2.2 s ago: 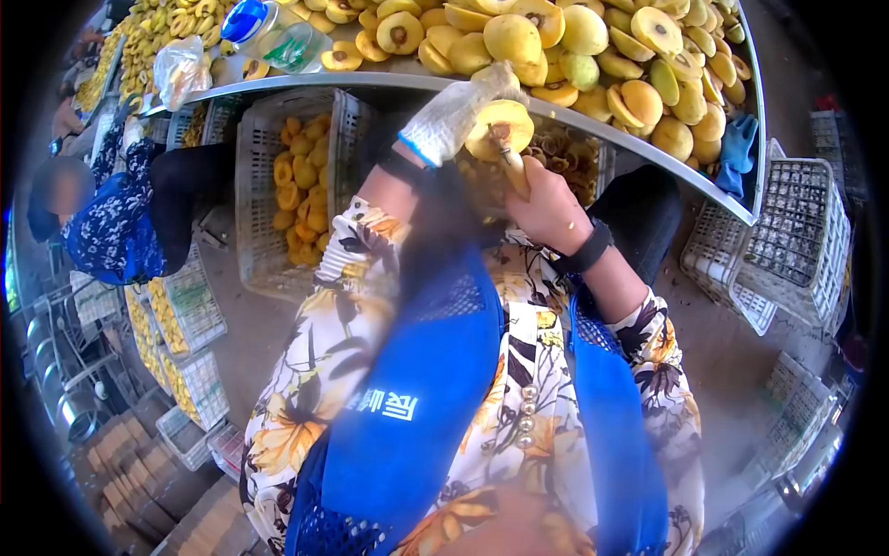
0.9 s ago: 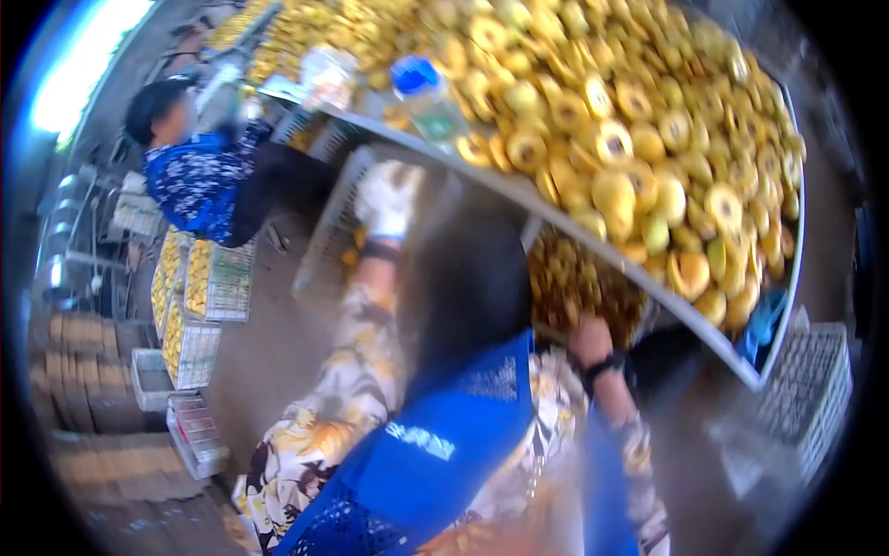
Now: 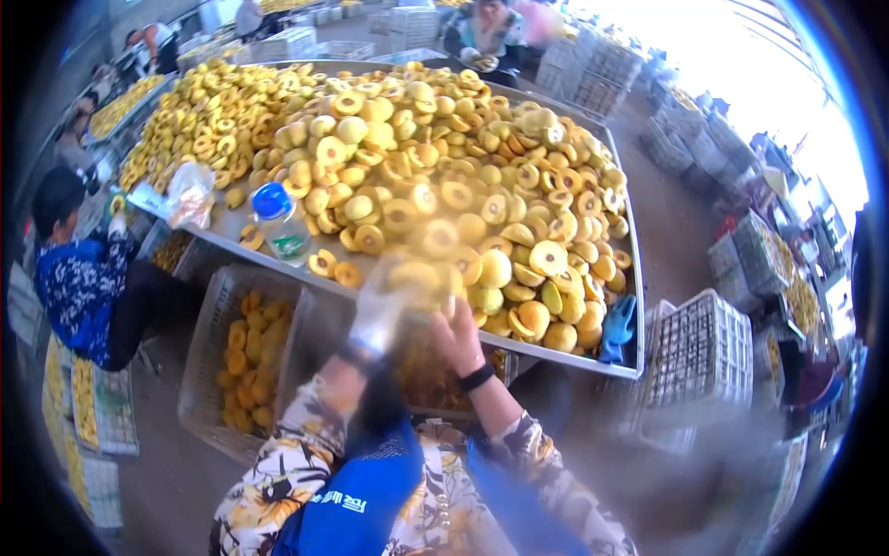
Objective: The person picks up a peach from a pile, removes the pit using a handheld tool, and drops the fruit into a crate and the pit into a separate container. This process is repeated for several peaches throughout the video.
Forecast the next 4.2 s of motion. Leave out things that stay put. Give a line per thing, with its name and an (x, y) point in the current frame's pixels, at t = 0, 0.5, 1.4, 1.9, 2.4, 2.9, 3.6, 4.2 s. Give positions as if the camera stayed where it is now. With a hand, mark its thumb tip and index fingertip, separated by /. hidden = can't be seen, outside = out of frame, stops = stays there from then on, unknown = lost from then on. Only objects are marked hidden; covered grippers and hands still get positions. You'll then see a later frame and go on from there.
wooden-handled pitting tool: (449, 299) (453, 319) (460, 353) (460, 355) hidden hidden hidden (467, 371)
yellow peach half: (421, 282) (446, 330) (445, 333) (454, 340) (450, 335) (462, 340) (296, 317) hidden
left hand: (412, 283)/(402, 262) (449, 325)/(457, 314) (434, 318)/(451, 315) (443, 324)/(455, 320) (446, 335)/(450, 320) (459, 315)/(461, 325) (294, 291)/(287, 293) (446, 290)/(440, 255)
right hand: (432, 316)/(443, 299) (454, 338)/(461, 321) (447, 370)/(461, 365) (448, 376)/(462, 371) (436, 386)/(439, 385) (436, 384)/(438, 380) (446, 399)/(451, 398) (457, 383)/(468, 377)

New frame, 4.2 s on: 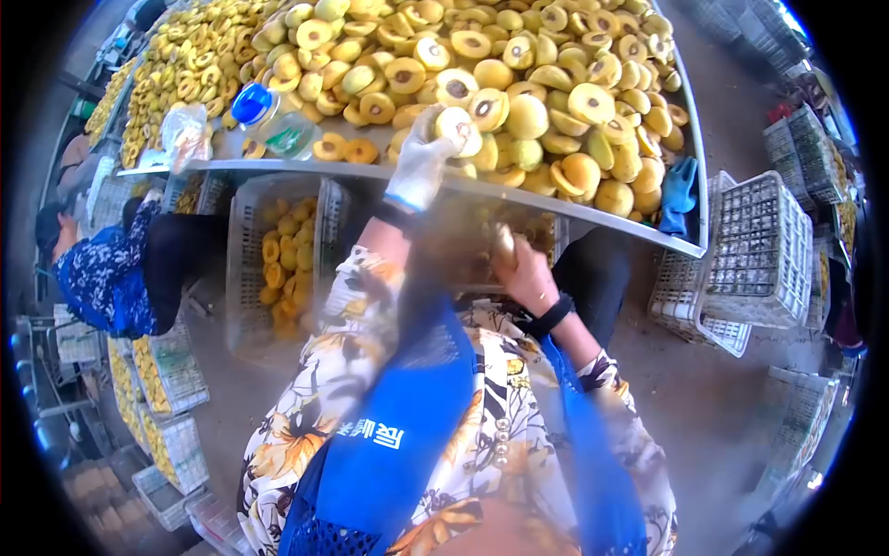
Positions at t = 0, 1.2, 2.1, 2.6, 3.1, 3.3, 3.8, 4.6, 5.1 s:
wooden-handled pitting tool: (504, 243) (461, 214) (447, 229) (445, 235) (480, 223) (491, 250) (471, 258) (454, 200) (445, 237)
yellow peach half: (456, 132) (454, 186) (449, 201) (455, 207) (423, 192) (337, 211) hidden hidden hidden
orange-yellow peach half: (360, 150) (360, 150) (360, 150) (360, 150) (360, 150) (360, 150) (377, 167) (418, 207) (431, 208)
left hand: (463, 146)/(451, 106) (444, 180)/(448, 165) (441, 189)/(436, 170) (435, 176)/(445, 179) (395, 167)/(417, 175) (302, 190)/(322, 188) (366, 144)/(360, 141) (395, 190)/(412, 179) (420, 181)/(429, 187)
right hand: (493, 258)/(506, 250) (452, 234)/(462, 227) (438, 259)/(438, 253) (433, 263)/(435, 260) (464, 255)/(458, 245) (487, 275)/(491, 274) (465, 277)/(472, 269) (437, 217)/(453, 209) (437, 256)/(450, 247)

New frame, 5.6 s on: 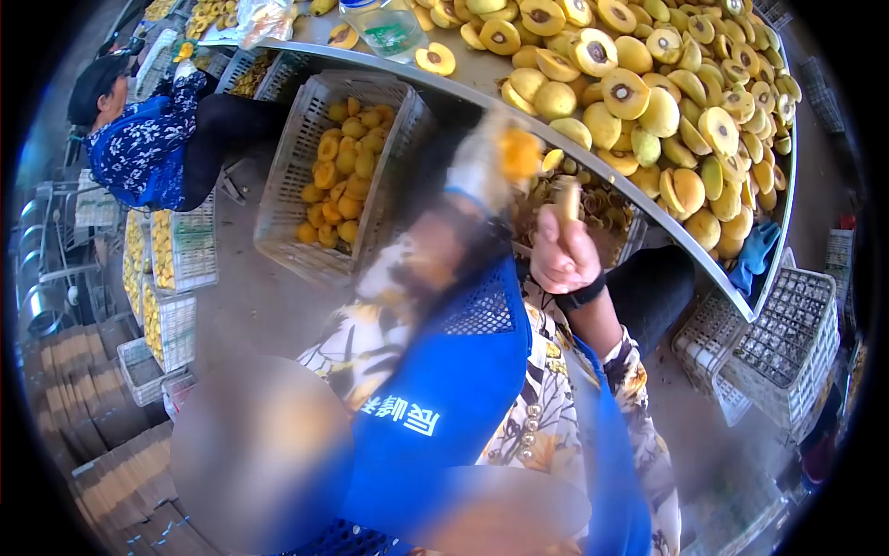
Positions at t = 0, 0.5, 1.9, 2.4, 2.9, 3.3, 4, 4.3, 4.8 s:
wooden-handled pitting tool: (568, 203) (543, 216) (577, 155) (565, 167) (553, 172) (566, 176) (558, 162) (549, 170) (555, 168)
yellow peach half: (435, 58) (445, 56) (553, 140) (573, 147) (564, 151) (577, 155) (572, 145) (565, 154) (565, 151)
left hand: (488, 109)/(512, 129) (457, 66)/(428, 52) (528, 100)/(558, 110) (558, 118)/(568, 114) (552, 118)/(561, 117) (572, 128)/(574, 126) (562, 127)/(562, 112) (558, 124)/(565, 126) (554, 134)/(555, 120)
right hand: (575, 224)/(556, 232) (534, 232)/(541, 229) (555, 175)/(579, 163) (555, 202)/(570, 195) (546, 203)/(560, 194) (550, 212)/(568, 203) (550, 199)/(566, 192) (547, 205)/(552, 198) (549, 201)/(563, 194)

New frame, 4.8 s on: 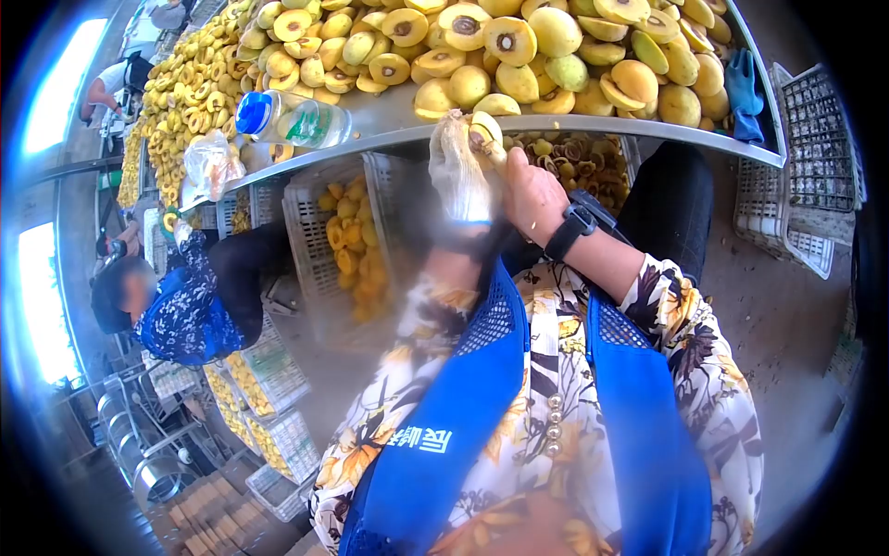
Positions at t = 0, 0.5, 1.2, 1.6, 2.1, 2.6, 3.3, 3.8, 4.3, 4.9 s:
wooden-handled pitting tool: (495, 153) (491, 157) (498, 183) (502, 193) (498, 189) (503, 200) (496, 199) (518, 178) (561, 182) (549, 184)
yellow peach half: (486, 135) (482, 141) (476, 163) (497, 169) (482, 167) (497, 174) (499, 171) (476, 168) hidden hidden
yellow peach half: (435, 97) (435, 97) (435, 97) (435, 97) (435, 97) (435, 97) (435, 97) (435, 97) (435, 97) (404, 94)
left hand: (463, 129)/(460, 114) (455, 125)/(462, 116) (451, 130)/(475, 131) (485, 136)/(492, 139) (461, 136)/(467, 145) (475, 143)/(496, 146) (474, 141)/(488, 148) (440, 145)/(460, 137) (349, 197)/(334, 200) (415, 96)/(385, 95)
right hand: (508, 184)/(516, 170) (507, 190)/(512, 173) (500, 220)/(496, 212) (500, 226)/(503, 220) (499, 214)/(509, 205) (499, 224)/(517, 211) (493, 233)/(494, 226) (507, 208)/(509, 196) (552, 207)/(565, 203) (542, 208)/(551, 198)

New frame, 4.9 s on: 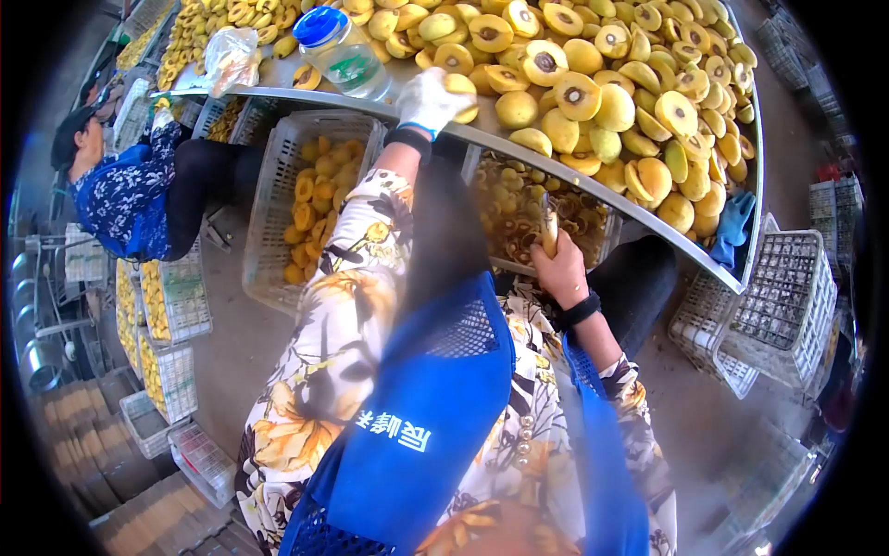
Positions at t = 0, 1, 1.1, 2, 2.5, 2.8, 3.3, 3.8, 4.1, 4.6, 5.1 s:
wooden-handled pitting tool: (549, 227) (541, 199) (536, 212) (537, 201) (526, 229) (551, 213) (565, 149) (536, 178) (524, 196) (513, 202) (536, 208)
yellow peach half: (458, 89) (545, 165) (535, 178) (519, 162) hidden hidden hidden hidden hidden hidden hidden
yellow peach half: hidden (464, 112) (464, 112) (464, 112) (464, 112) (485, 100) (534, 151) (531, 159) (522, 164) (518, 173) (436, 152)
left hand: (472, 96)/(444, 81) (540, 133)/(557, 146) (549, 145)/(554, 158) (505, 128)/(524, 138) (442, 109)/(412, 88) (495, 117)/(478, 82) (517, 135)/(522, 115) (511, 126)/(524, 124) (512, 122)/(531, 140) (510, 141)/(516, 143) (413, 121)/(427, 128)
right hand: (535, 244)/(544, 239) (535, 226)/(549, 213) (530, 232)/(540, 216) (522, 230)/(518, 223) (520, 247)/(534, 237) (540, 227)/(549, 213) (540, 154)/(535, 150) (520, 197)/(543, 200) (512, 211)/(529, 210) (499, 218)/(503, 224) (529, 233)/(531, 238)

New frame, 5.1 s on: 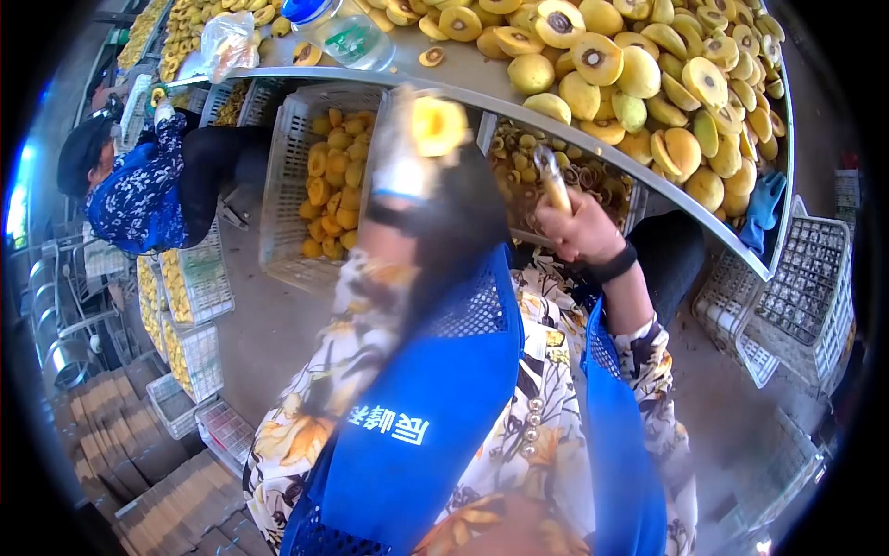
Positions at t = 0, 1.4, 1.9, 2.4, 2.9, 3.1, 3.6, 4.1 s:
wooden-handled pitting tool: (553, 182) (636, 185) (618, 146) (567, 162) (555, 193) (553, 178) (540, 191) (555, 223)
yellow peach half: (597, 58) (624, 96) (576, 125) (554, 131) (543, 157) (548, 128) (556, 163) (393, 135)
left hand: (412, 92)/(431, 97) (621, 112)/(644, 68) (562, 124)/(568, 98) (524, 95)/(551, 97) (565, 116)/(569, 134) (551, 109)/(558, 107) (546, 122)/(557, 135) (383, 91)/(385, 93)
right hand: (546, 209)/(548, 214) (611, 194)/(626, 180) (590, 148)/(580, 149) (556, 185)/(574, 176) (543, 212)/(558, 204) (540, 199)/(545, 192) (521, 217)/(521, 214) (553, 241)/(557, 237)

